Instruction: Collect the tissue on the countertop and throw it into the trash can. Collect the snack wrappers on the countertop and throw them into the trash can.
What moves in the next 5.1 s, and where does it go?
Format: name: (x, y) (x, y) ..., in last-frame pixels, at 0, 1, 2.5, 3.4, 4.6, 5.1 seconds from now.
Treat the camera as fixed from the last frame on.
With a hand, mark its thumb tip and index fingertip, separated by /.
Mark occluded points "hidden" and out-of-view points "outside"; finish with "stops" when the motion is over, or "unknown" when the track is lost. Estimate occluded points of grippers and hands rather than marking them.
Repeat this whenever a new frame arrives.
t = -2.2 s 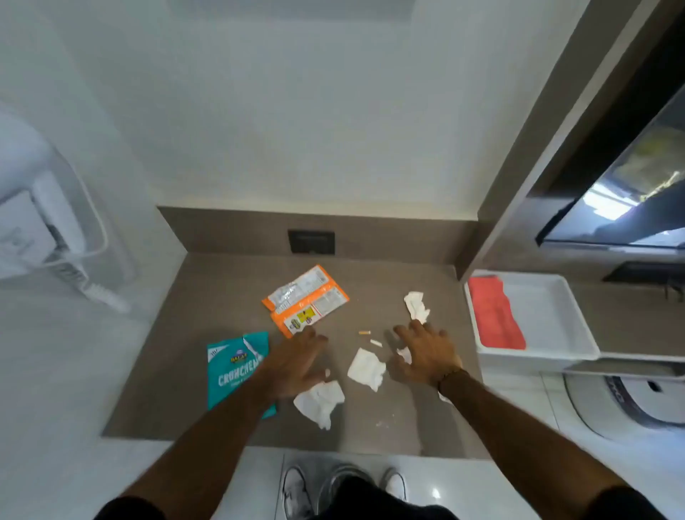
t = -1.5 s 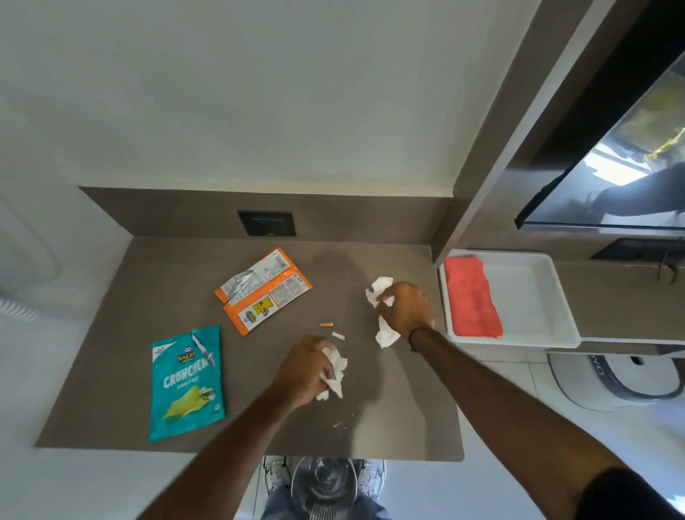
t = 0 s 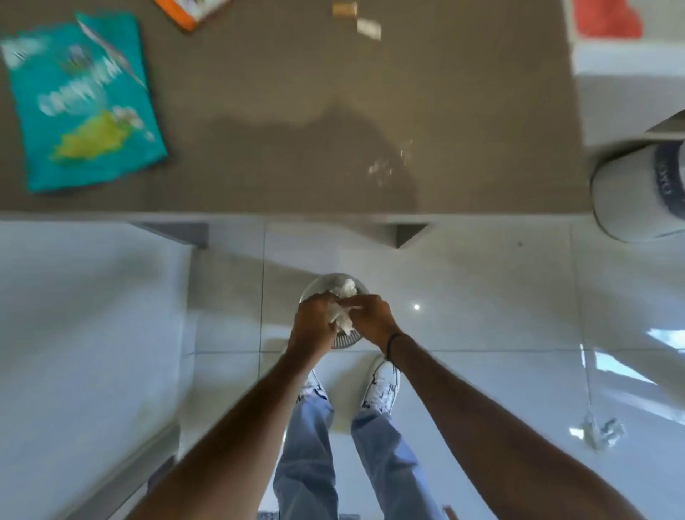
teal snack wrapper: (84, 102) (84, 102) outside (324, 256) (334, 348) (334, 348)
orange snack wrapper: (190, 9) (190, 9) (224, 70) (325, 327) (337, 315) (337, 315)
left hand: (331, 321)/(338, 301) (200, 292)/(222, 283) outside (259, 261)/(254, 274) (329, 303)/(338, 302) (275, 79)/(302, 93)
right hand: (358, 311)/(340, 303) (323, 278)/(299, 291) outside (371, 233)/(363, 227) (394, 309)/(384, 294) (428, 63)/(403, 57)

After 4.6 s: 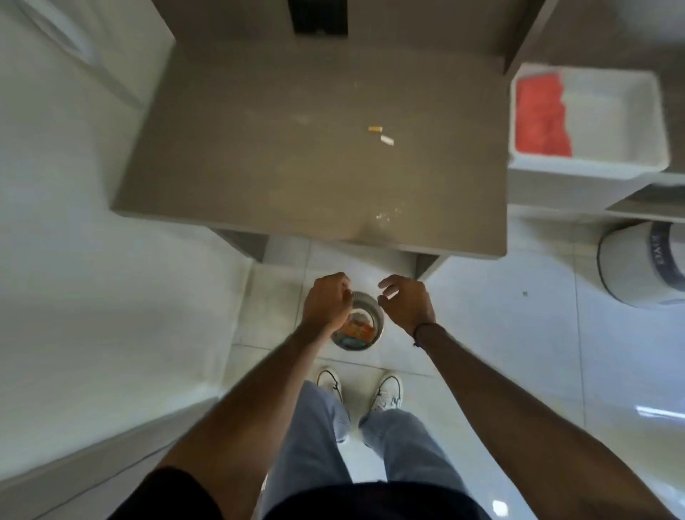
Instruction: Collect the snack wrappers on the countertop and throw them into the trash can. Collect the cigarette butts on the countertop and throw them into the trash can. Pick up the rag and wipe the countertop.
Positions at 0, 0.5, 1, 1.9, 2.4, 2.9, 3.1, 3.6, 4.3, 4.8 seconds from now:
red rag: (542, 115) (542, 115) (542, 115) (542, 115) (542, 115) (542, 115) (542, 115) (542, 115) (554, 114) (484, 157)
left hand: (345, 291)/(350, 293) (333, 180)/(344, 186) (366, 123)/(372, 123) (348, 276)/(350, 271) (323, 293)/(326, 292) (362, 237)/(367, 235) (421, 199)/(424, 187) (542, 118)/(543, 112) (552, 126)/(555, 108) (469, 188)/(474, 159)
right hand: (382, 301)/(378, 293) (400, 179)/(393, 172) (389, 132)/(387, 136) (363, 274)/(354, 270) (375, 296)/(364, 292) (412, 239)/(398, 235) (461, 197)/(471, 176) (578, 125)/(584, 128) (558, 112)/(548, 116) (507, 176)/(530, 168)

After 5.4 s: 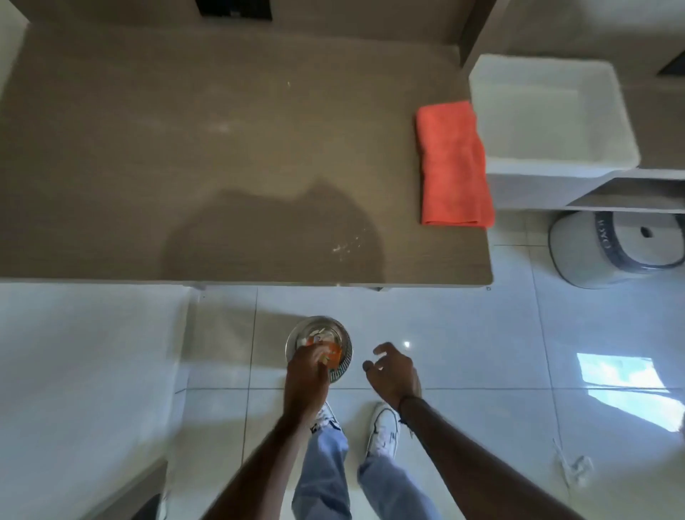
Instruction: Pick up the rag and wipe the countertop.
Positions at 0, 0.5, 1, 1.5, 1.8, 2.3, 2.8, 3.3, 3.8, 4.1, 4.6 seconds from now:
red rag: (454, 165) (454, 165) (454, 165) (454, 165) (452, 163) (376, 236) (367, 218) (354, 150) (263, 104) (204, 168) (189, 351)
round metal trash can: (319, 347) (320, 350) (325, 377) (315, 363) (303, 353) (299, 343) (266, 340) (252, 329) (228, 329) (220, 329) (214, 355)
left hand: (321, 365)/(327, 349) (297, 354)/(290, 356) (289, 377)/(284, 380) (275, 379)/(267, 364) (265, 355)/(257, 345) (265, 355)/(258, 346) (223, 374)/(218, 362) (208, 316)/(210, 327) (181, 314)/(186, 320) (175, 324)/(176, 329) (169, 386)/(167, 374)
right hand: (365, 363)/(372, 355) (342, 357)/(349, 351) (359, 381)/(357, 374) (385, 249)/(397, 227) (422, 173)/(461, 139) (362, 257)/(343, 233) (384, 203)/(373, 200) (305, 165)/(346, 119) (232, 122)/(243, 78) (195, 181)/(175, 161) (183, 338)/(178, 331)

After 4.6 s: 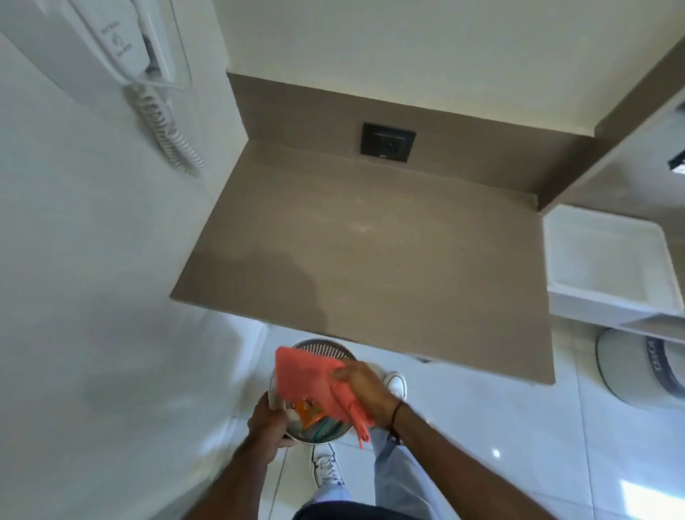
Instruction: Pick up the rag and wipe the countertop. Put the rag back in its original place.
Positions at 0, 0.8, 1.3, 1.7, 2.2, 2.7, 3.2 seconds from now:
red rag: (319, 386) (479, 308) (479, 308) (479, 308) (479, 308) (479, 308) (496, 300)
round metal trash can: (316, 392) (365, 423) (377, 407) stops
left hand: (293, 410)/(288, 399) (348, 426)/(340, 421) (358, 406)/(356, 396) (356, 418)/(361, 404) (368, 419)/(365, 405) (434, 358)/(444, 357) (484, 306)/(497, 283)
right hand: (332, 377)/(322, 370) (449, 359)/(459, 353) (407, 408)/(406, 404) (399, 409)/(398, 401) (410, 413)/(404, 409) (494, 373)/(487, 367) (503, 321)/(525, 306)

